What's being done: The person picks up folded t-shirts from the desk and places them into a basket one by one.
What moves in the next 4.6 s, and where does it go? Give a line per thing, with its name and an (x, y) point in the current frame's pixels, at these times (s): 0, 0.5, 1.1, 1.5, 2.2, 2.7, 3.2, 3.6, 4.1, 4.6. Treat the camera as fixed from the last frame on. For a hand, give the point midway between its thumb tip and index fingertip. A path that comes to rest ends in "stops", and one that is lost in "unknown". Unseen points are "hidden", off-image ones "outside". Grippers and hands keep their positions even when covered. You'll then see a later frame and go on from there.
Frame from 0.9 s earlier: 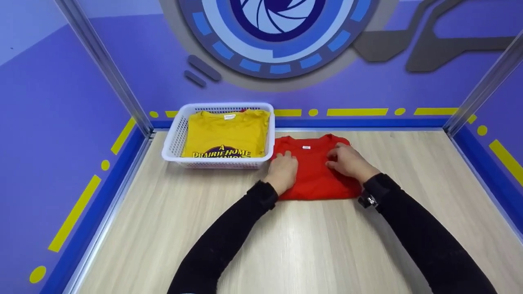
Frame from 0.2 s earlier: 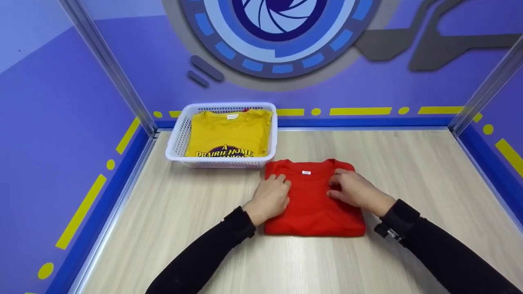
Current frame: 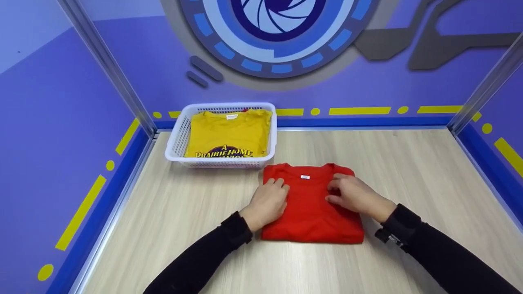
folded red t-shirt: (311, 204) (311, 204) (311, 204) (312, 204) (313, 193) (311, 172) (292, 168) (257, 158) (217, 146) (212, 136)
left hand: (288, 198) (281, 177) (280, 177) (279, 177) (277, 167) (270, 153) (249, 145) (218, 136) (178, 119) (176, 104)
right hand: (330, 197) (340, 177) (339, 178) (342, 176) (354, 165) (357, 150) (336, 145) (300, 139) (259, 122) (253, 107)

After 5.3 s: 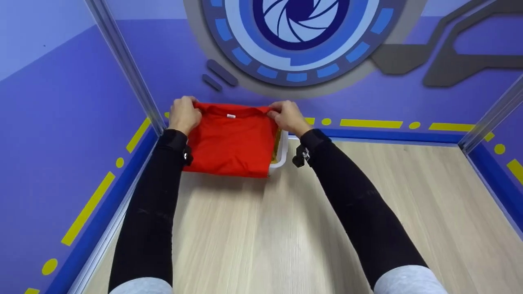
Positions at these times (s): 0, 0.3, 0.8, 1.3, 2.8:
left hand: (202, 110) (203, 112) (205, 116) (208, 115) (228, 133)
right hand: (270, 116) (270, 118) (269, 120) (270, 120) (263, 136)

